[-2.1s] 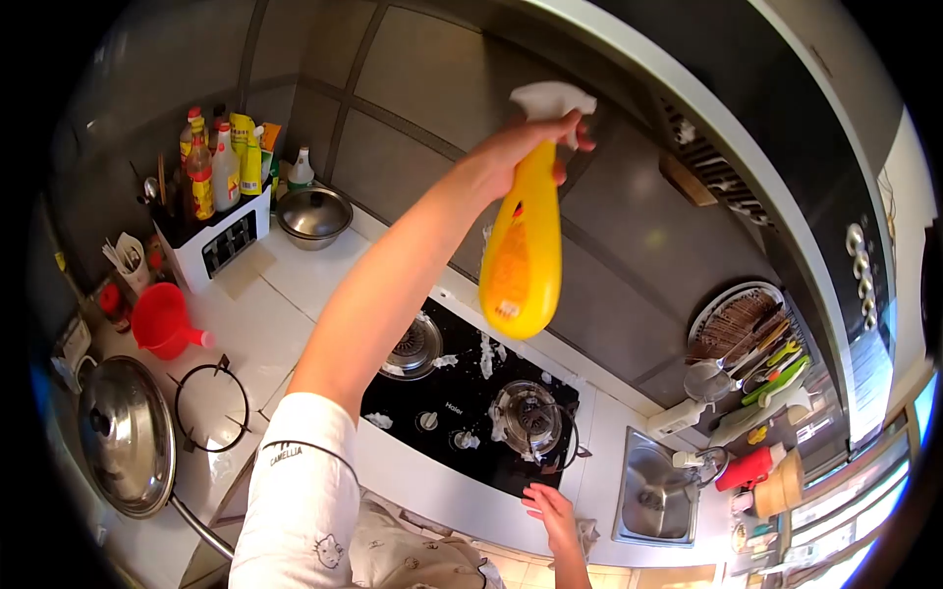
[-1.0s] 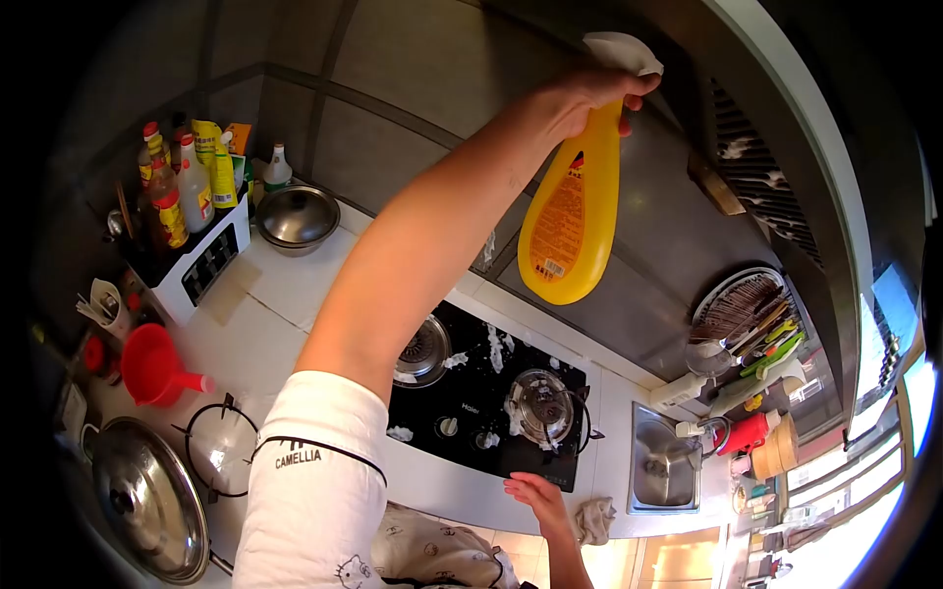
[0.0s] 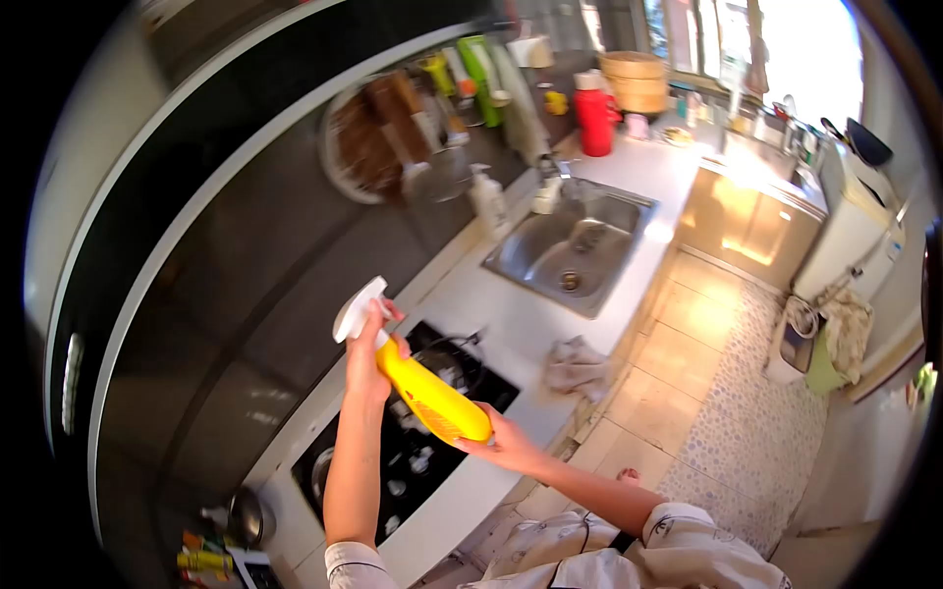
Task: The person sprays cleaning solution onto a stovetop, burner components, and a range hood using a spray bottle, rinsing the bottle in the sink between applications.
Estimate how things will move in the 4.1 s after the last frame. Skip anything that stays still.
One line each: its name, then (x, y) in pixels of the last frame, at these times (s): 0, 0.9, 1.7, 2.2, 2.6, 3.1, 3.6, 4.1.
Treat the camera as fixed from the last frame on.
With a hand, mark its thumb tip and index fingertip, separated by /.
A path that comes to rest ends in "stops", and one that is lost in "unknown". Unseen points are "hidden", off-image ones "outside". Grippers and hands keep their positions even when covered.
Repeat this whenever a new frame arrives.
yellow spray bottle: (421, 386) (586, 224) (584, 216) (595, 219) (589, 215) (577, 226) (581, 228) (586, 221)
left hand: (371, 301)/(385, 298) (557, 186)/(561, 194) (564, 212)/(561, 216) (581, 220)/(573, 224) (570, 212)/(566, 216) (555, 207)/(553, 210) (571, 217)/(568, 222) (557, 224)/(562, 225)
right hand: (459, 444)/(466, 406) (613, 243)/(608, 247) (560, 175)/(559, 179) (555, 165)/(555, 171) (578, 216)/(575, 222) (580, 234)/(575, 240) (585, 221)/(581, 230) (604, 221)/(593, 214)

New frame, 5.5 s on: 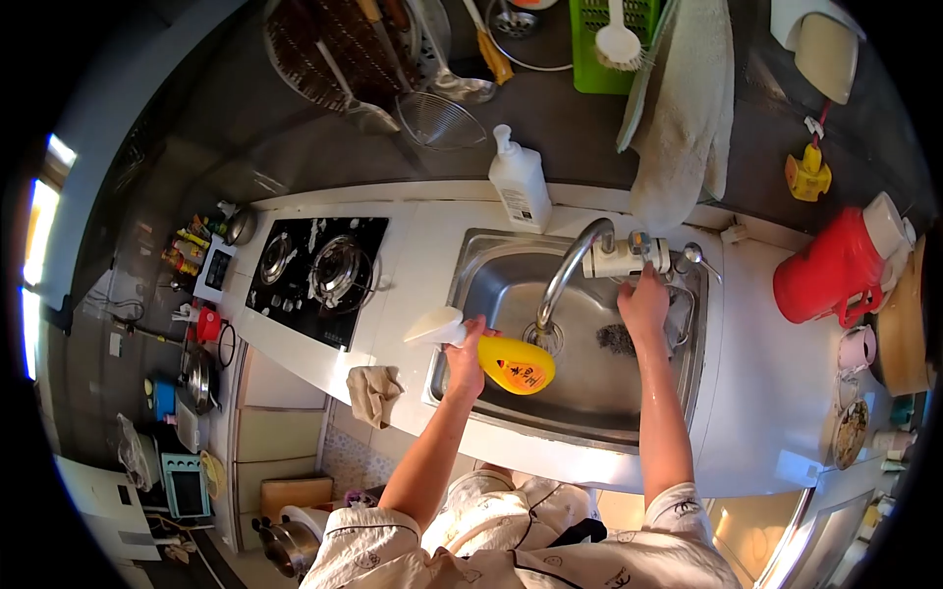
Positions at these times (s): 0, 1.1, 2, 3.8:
yellow spray bottle: (501, 358) (471, 358) (391, 419) hidden
left hand: (480, 321)/(479, 329) (444, 316)/(429, 299) (319, 383)/(326, 358) unknown
right hand: (625, 289)/(646, 267) (484, 386)/(497, 360) (438, 410)/(430, 414) unknown

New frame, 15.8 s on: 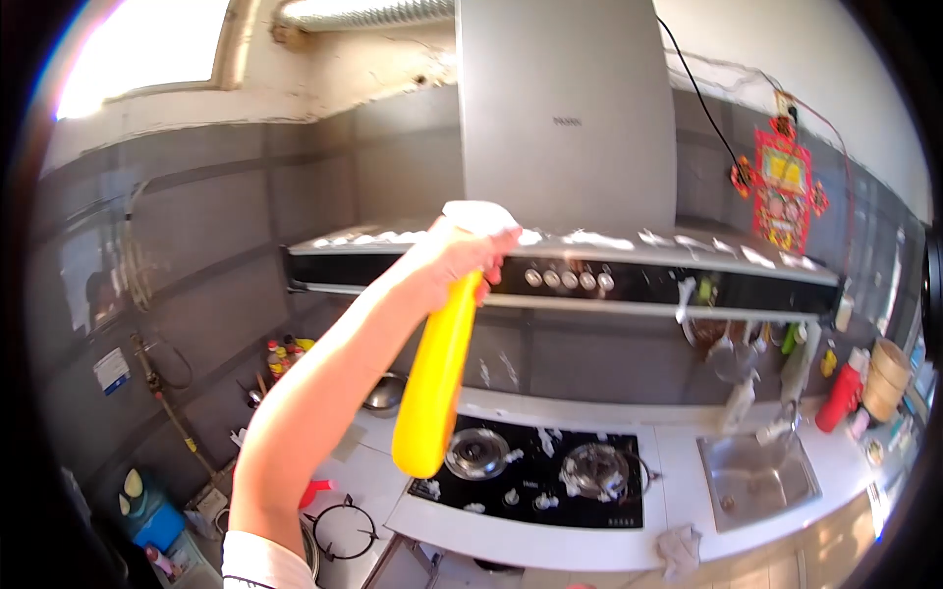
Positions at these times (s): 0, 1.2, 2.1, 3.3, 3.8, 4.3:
yellow spray bottle: (442, 353) (796, 531) (759, 492) hidden hidden hidden
left hand: (525, 233)/(512, 243) (828, 481)/(822, 482) (760, 459)/(762, 463) unknown
right hand: outside/(564, 586) (761, 572)/(790, 549) (783, 513)/(767, 509) unknown

